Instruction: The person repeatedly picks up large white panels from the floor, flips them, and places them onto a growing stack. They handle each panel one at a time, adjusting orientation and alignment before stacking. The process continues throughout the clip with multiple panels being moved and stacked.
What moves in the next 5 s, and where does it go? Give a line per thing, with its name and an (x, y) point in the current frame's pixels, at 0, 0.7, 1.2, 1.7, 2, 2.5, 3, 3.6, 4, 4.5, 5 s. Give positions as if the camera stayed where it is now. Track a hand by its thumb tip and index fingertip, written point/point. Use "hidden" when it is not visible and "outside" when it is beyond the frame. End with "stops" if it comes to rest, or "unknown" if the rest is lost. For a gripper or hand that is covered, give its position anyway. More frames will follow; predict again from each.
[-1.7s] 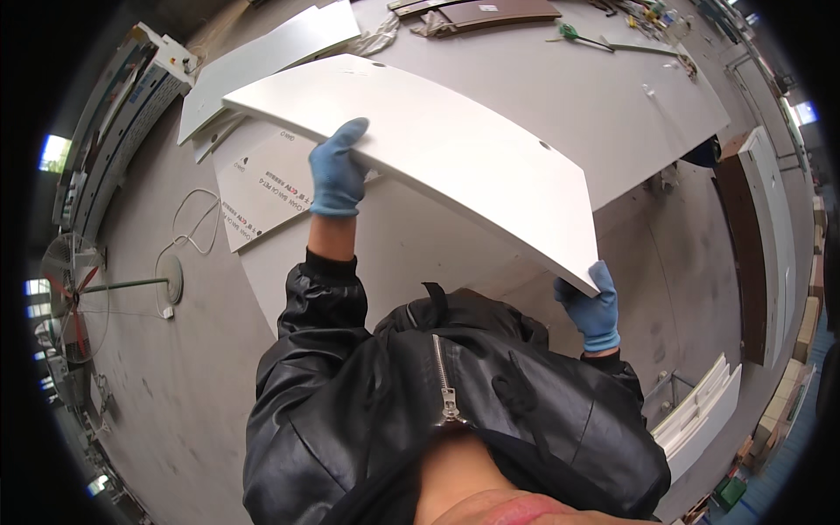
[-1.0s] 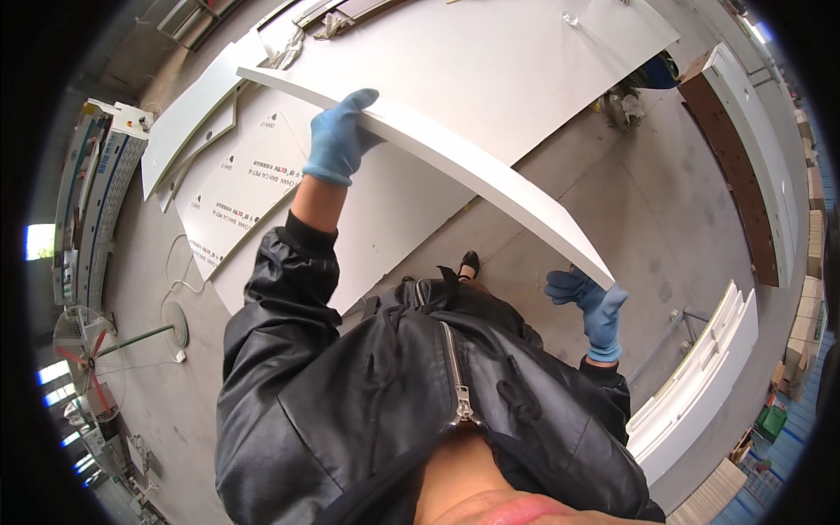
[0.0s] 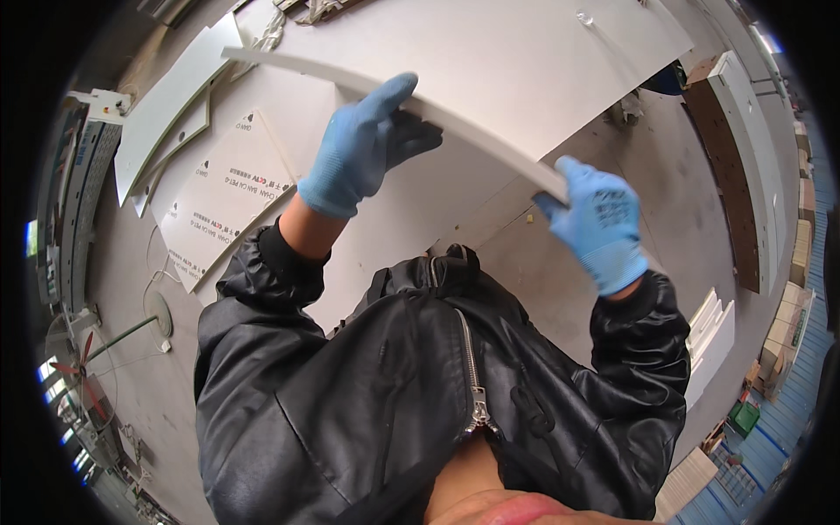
white cabinet door panel with two hinge holes: (440, 131) (484, 73) (506, 128) (445, 180) (510, 133) (705, 146) (722, 180) (760, 211) (769, 218) (777, 237) (779, 254)
left hand: (401, 92)/(418, 88) (409, 86)/(404, 102) (371, 20)/(378, 58) (344, 111)/(349, 107) (430, 57)/(434, 47) (653, 144)/(659, 139) (703, 165)/(703, 163) (749, 179)/(750, 179) (765, 193)/(763, 193) (777, 213)/(775, 215) (783, 237)/(781, 238)
right hand: (539, 198)/(571, 179) (590, 97)/(616, 93) (615, 138)/(609, 146) (551, 190)/(543, 203) (612, 179)/(611, 173) (744, 261)/(731, 259) (738, 289)/(731, 286) (760, 305)/(756, 302) (771, 295)/(766, 294) (774, 307)/(770, 306) (776, 313)/(773, 311)

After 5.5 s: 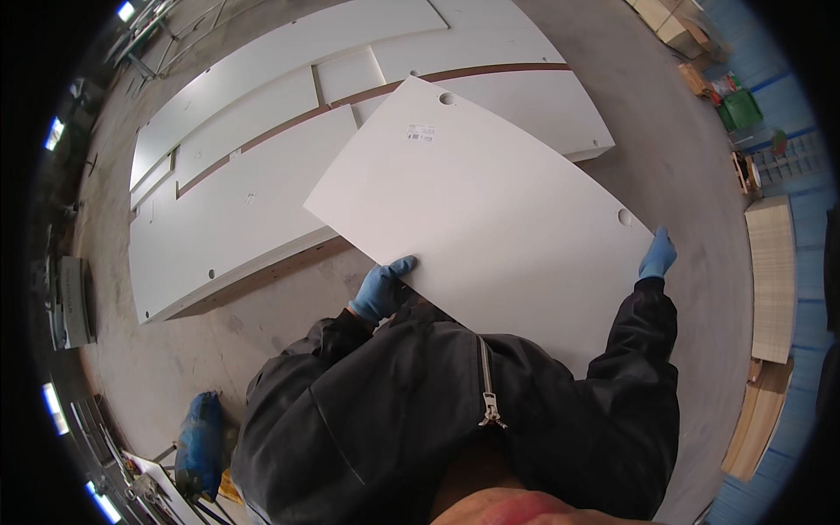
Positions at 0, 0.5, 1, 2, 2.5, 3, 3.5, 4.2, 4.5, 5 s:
white cabinet door panel with two hinge holes: (488, 220) (504, 147) (493, 129) (466, 141) (463, 148) (454, 140) (453, 143) stops
left hand: (412, 260)/(421, 258) (462, 183)/(468, 184) (471, 172)/(478, 174) (466, 172)/(469, 180) (485, 170)/(494, 174) (428, 193)/(429, 210) (422, 193)/(424, 199) (422, 196)/(429, 200) (423, 198)/(432, 201) (420, 205)/(426, 210)
right hand: (662, 226)/(653, 230) (610, 91)/(607, 99) (573, 56)/(571, 64) (526, 70)/(531, 78) (504, 66)/(506, 66) (454, 101)/(450, 83) (448, 100)/(450, 83) (444, 99)/(448, 85) (444, 100)/(446, 85) (541, 112)/(557, 115)

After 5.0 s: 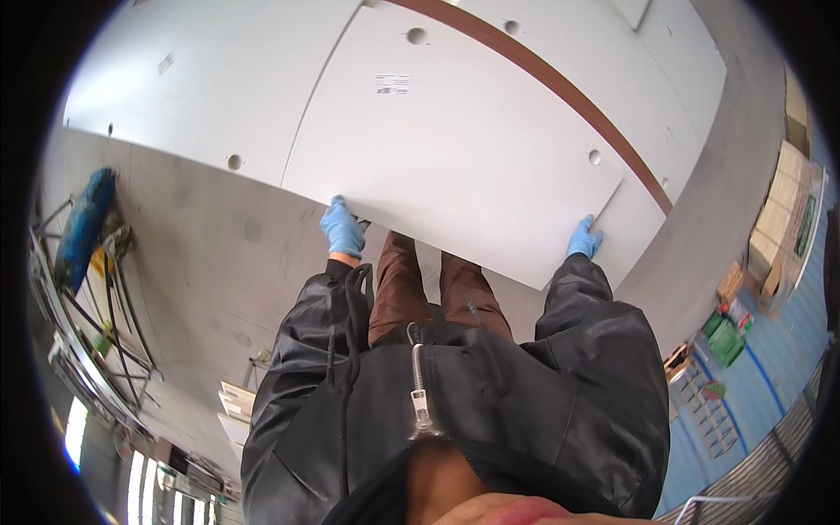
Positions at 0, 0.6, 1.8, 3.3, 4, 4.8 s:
white cabinet door panel with two hinge holes: (453, 144) (449, 145) (491, 165) (500, 178) (517, 174) (511, 174)
left hand: (342, 194)/(348, 199) (336, 196)/(346, 198) (476, 235)/(457, 230) (564, 158)/(585, 121) (565, 162)/(588, 125) (519, 260)/(545, 254)
right hand: (589, 213)/(599, 229) (591, 197)/(592, 216) (509, 256)/(496, 258) (527, 269)/(514, 268) (549, 266)/(541, 263) (553, 268)/(538, 265)

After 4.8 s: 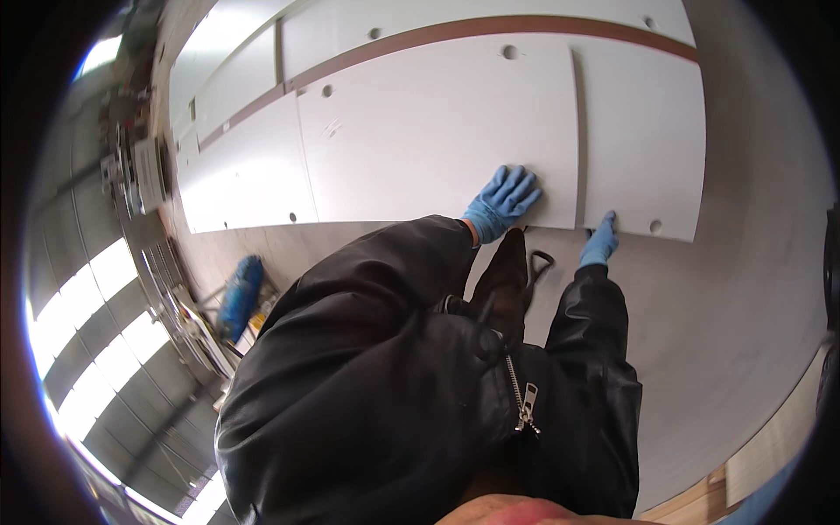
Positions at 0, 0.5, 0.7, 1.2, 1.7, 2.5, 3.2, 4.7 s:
white cabinet door panel with two hinge holes: (440, 131) (427, 148) (437, 146) (426, 142) (418, 132) (395, 145) (398, 138) (415, 142)
left hand: (521, 207)/(540, 187) (360, 216)/(355, 233) (357, 213)/(367, 213) (373, 208)/(382, 211) (372, 207)/(381, 211) (359, 215)/(366, 216) (358, 217)/(367, 215) (378, 243)/(383, 247)
right hand: (613, 209)/(604, 215) (613, 211)/(610, 231) (589, 193)/(593, 214) (471, 168)/(488, 182) (435, 183)/(454, 188) (369, 106)/(367, 69) (366, 109)/(365, 71) (463, 234)/(474, 222)

